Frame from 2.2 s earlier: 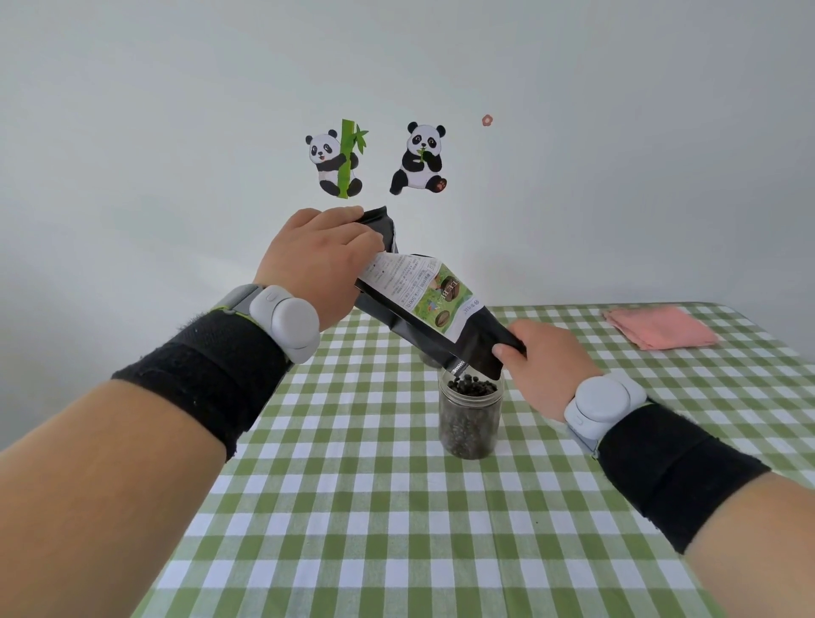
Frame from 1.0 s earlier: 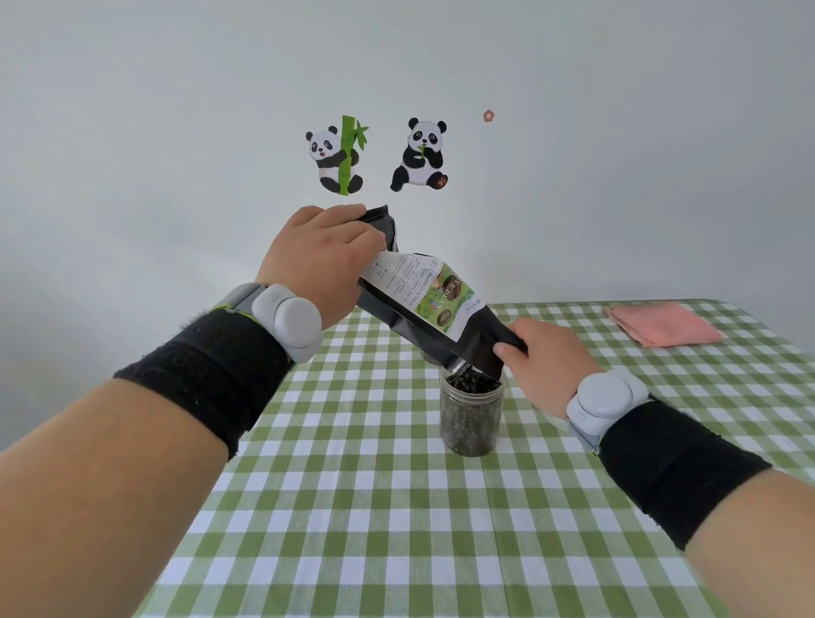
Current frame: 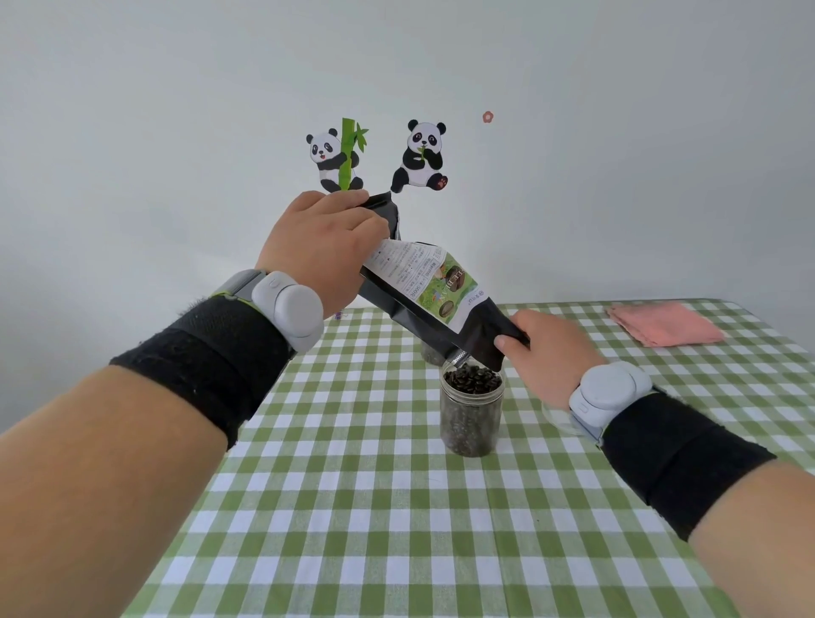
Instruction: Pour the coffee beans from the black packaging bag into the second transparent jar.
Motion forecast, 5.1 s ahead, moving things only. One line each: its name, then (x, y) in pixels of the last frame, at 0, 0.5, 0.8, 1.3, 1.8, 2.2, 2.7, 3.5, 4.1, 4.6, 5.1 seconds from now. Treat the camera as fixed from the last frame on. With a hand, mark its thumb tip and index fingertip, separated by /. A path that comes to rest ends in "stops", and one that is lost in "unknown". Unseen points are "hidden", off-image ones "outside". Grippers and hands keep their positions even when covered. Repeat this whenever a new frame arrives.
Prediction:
black coffee bag: (430, 287) (428, 294) (424, 294) (422, 291) (423, 293) (424, 292) (425, 288) (427, 297) (427, 294) (416, 299) (389, 314)
left hand: (345, 257)/(373, 236) (344, 263)/(373, 242) (339, 265)/(367, 242) (336, 263)/(362, 240) (339, 266)/(365, 242) (338, 264)/(364, 241) (341, 261)/(366, 238) (344, 267)/(370, 243) (345, 267)/(370, 242) (332, 278)/(355, 253) (304, 308)/(321, 282)
right hand: (501, 334)/(516, 348) (499, 339)/(517, 355) (496, 336)/(515, 351) (493, 334)/(511, 348) (494, 336)/(513, 352) (494, 335)/(514, 350) (499, 329)/(517, 345) (499, 338)/(519, 354) (499, 336)/(519, 353) (496, 329)/(517, 345) (469, 308)/(481, 318)

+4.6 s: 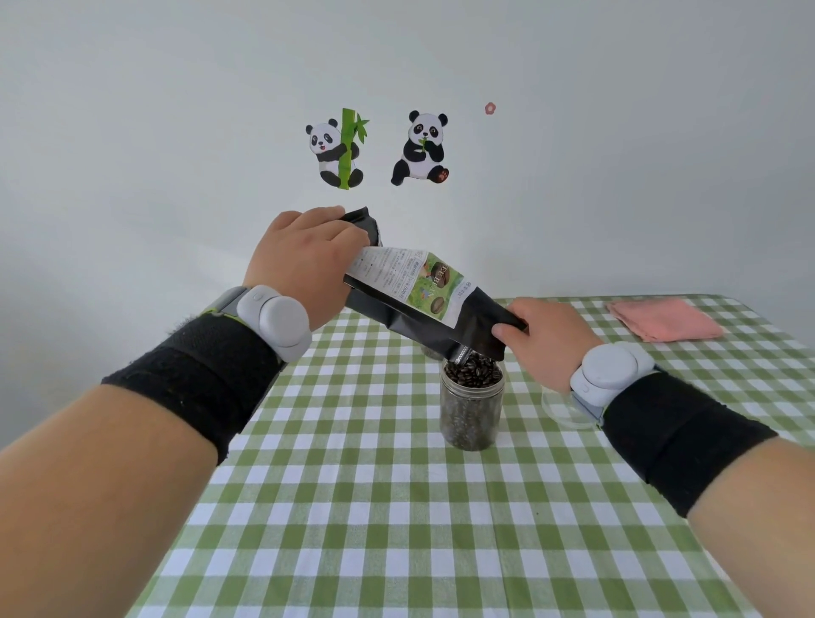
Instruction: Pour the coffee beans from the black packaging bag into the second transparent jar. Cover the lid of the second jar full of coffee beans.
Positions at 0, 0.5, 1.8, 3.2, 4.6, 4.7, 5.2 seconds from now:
black coffee bag: (418, 292) (388, 307) (292, 336) (308, 328) (328, 318) stops
left hand: (332, 270)/(356, 245) (304, 300)/(321, 274) (245, 306)/(262, 302) (278, 362)/(265, 374) (448, 372)/(434, 340) (454, 380)/(441, 348) (467, 393)/(448, 360)
right hand: (498, 322)/(518, 339) (471, 302)/(482, 311) (341, 258)/(354, 283) (347, 250)/(376, 274) (506, 366)/(512, 327) (505, 373)/(509, 335) (478, 406)/(488, 356)

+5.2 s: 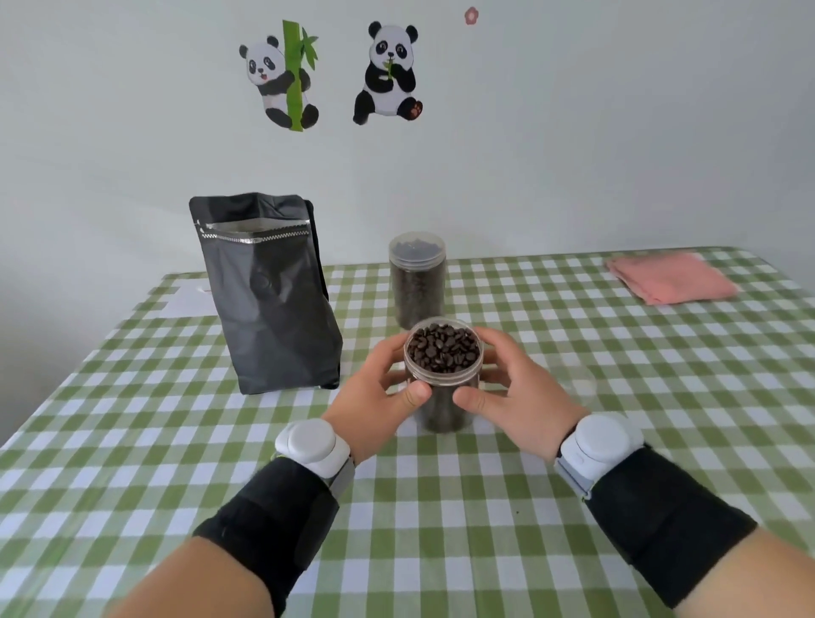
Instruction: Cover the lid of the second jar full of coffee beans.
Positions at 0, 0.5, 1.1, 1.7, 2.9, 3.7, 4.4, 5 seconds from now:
clear plastic lid: (564, 382) (564, 382) (564, 382) (564, 382) (564, 382) (494, 292) (428, 344) (433, 344)
left hand: (436, 381)/(418, 337) (431, 389)/(418, 339) (436, 411)/(416, 354) (430, 400)/(412, 349) (439, 405)/(407, 345) (456, 421)/(415, 366) stops
right hand: (450, 393)/(464, 332) (450, 391)/(465, 333) (444, 412)/(463, 350) (446, 406)/(452, 363) (492, 363)/(508, 330) (474, 279)/(516, 285) (417, 370)/(452, 338) (427, 372)/(451, 308)

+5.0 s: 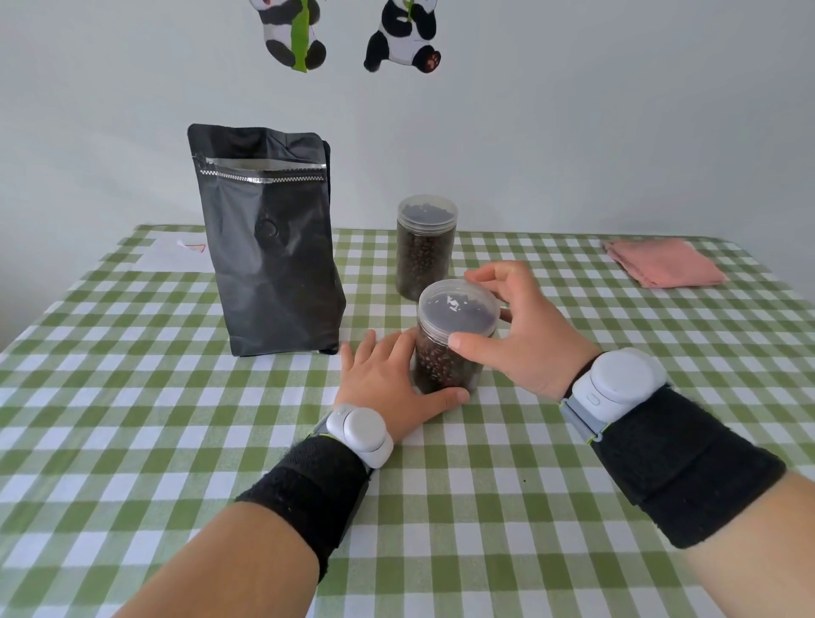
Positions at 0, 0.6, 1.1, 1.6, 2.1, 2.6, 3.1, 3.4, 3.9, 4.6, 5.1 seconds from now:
shorter transparent jar: (452, 345) (452, 344) (451, 345) (452, 344) (450, 344) (452, 345) (453, 346) (451, 345) (452, 343) (472, 341) (532, 278)
clear plastic lid: (458, 308) (459, 309) (459, 309) (459, 309) (457, 310) (457, 310) (458, 310) (458, 309) (457, 308) (478, 303) (539, 252)
left hand: (466, 390)/(419, 338) (467, 390)/(418, 334) (467, 390)/(419, 335) (466, 389)/(420, 336) (467, 389)/(419, 336) (466, 390)/(419, 337) (466, 390)/(419, 338) (467, 389)/(420, 331) (465, 388)/(419, 334) (464, 387)/(417, 311) (463, 257)/(386, 217)
right hand: (446, 339)/(471, 274) (457, 337)/(487, 267) (466, 317)/(488, 270) (468, 308)/(483, 275) (474, 301)/(485, 279) (475, 298)/(491, 269) (452, 321)/(477, 266) (428, 337)/(465, 269) (430, 338)/(463, 257) (445, 329)/(485, 257) (504, 272)/(560, 226)

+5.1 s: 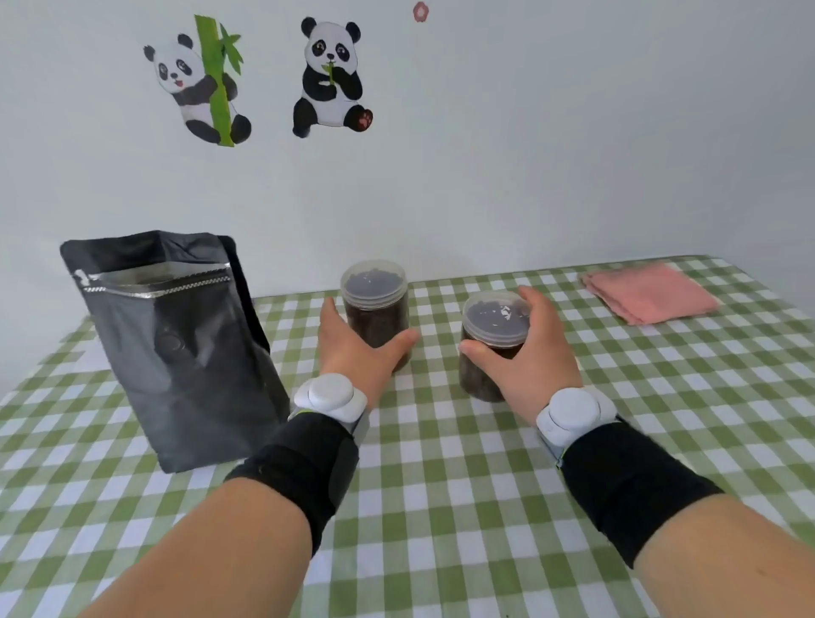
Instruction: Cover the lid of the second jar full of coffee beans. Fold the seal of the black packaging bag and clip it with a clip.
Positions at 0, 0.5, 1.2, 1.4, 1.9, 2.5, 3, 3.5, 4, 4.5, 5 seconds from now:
black coffee bag: (181, 353) (181, 353) (181, 353) (182, 366) (202, 370) (213, 369) (213, 370) (193, 373) (185, 398) (199, 413) (214, 399)
taller lidded jar of coffee beans: (377, 316) (405, 329) (363, 355) stops
left hand: (417, 329)/(331, 290) (446, 349)/(376, 302) (44, 277)/(46, 282) (89, 317)/(80, 342) (90, 330)/(92, 355) (109, 331)/(100, 358) (108, 329)/(105, 354) (78, 329)/(80, 354) (69, 344)/(76, 364) (80, 349)/(103, 352) (86, 344)/(108, 348)
right hand: (462, 345)/(520, 283) (463, 333)/(527, 273) (227, 286)/(250, 273) (212, 322)/(250, 339) (245, 348)/(287, 383) (265, 396)/(275, 414) (263, 405)/(293, 427) (262, 443)/(297, 456) (267, 428)/(263, 406) (270, 395)/(261, 422) (300, 413)/(299, 424)

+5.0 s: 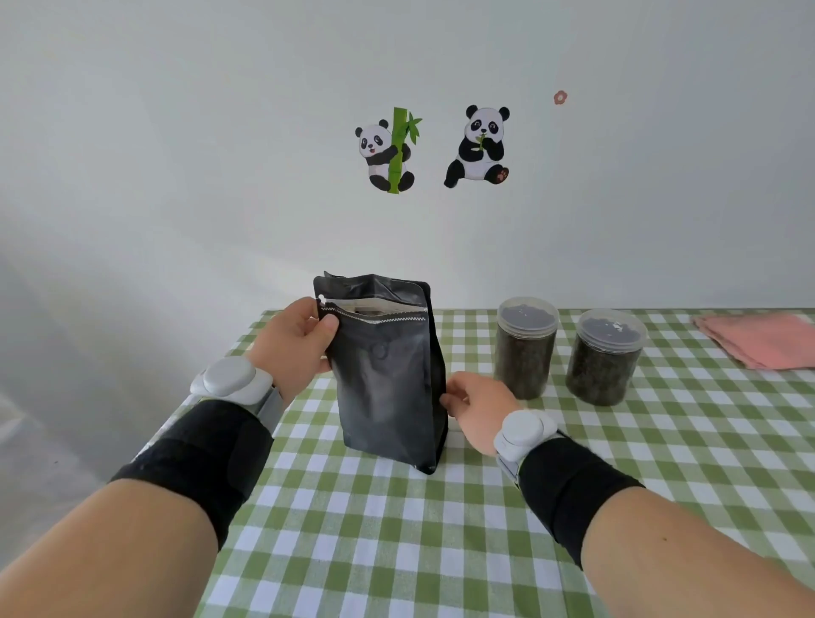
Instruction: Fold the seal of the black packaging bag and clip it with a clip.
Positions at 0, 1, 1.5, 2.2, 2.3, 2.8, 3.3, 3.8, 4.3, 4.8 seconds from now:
black coffee bag: (385, 372) (385, 378) (392, 401) (382, 413) (386, 416) (404, 414) (398, 410) stops
left hand: (328, 318)/(337, 323) (345, 313)/(345, 307) (366, 327)/(361, 303) (381, 320)/(365, 330) (388, 318)/(367, 328) (384, 326)/(376, 341) (368, 325)/(359, 341) (364, 335)/(365, 333) (372, 328)/(374, 332) (338, 343)/(335, 328)
right hand: (443, 393)/(443, 400) (408, 314)/(417, 313) (415, 323)/(427, 331) (421, 325)/(436, 334) (426, 327)/(443, 338) (412, 324)/(418, 328) (415, 324)/(423, 329) (428, 325)/(439, 329) (421, 330)/(425, 319) (434, 339)/(425, 326)

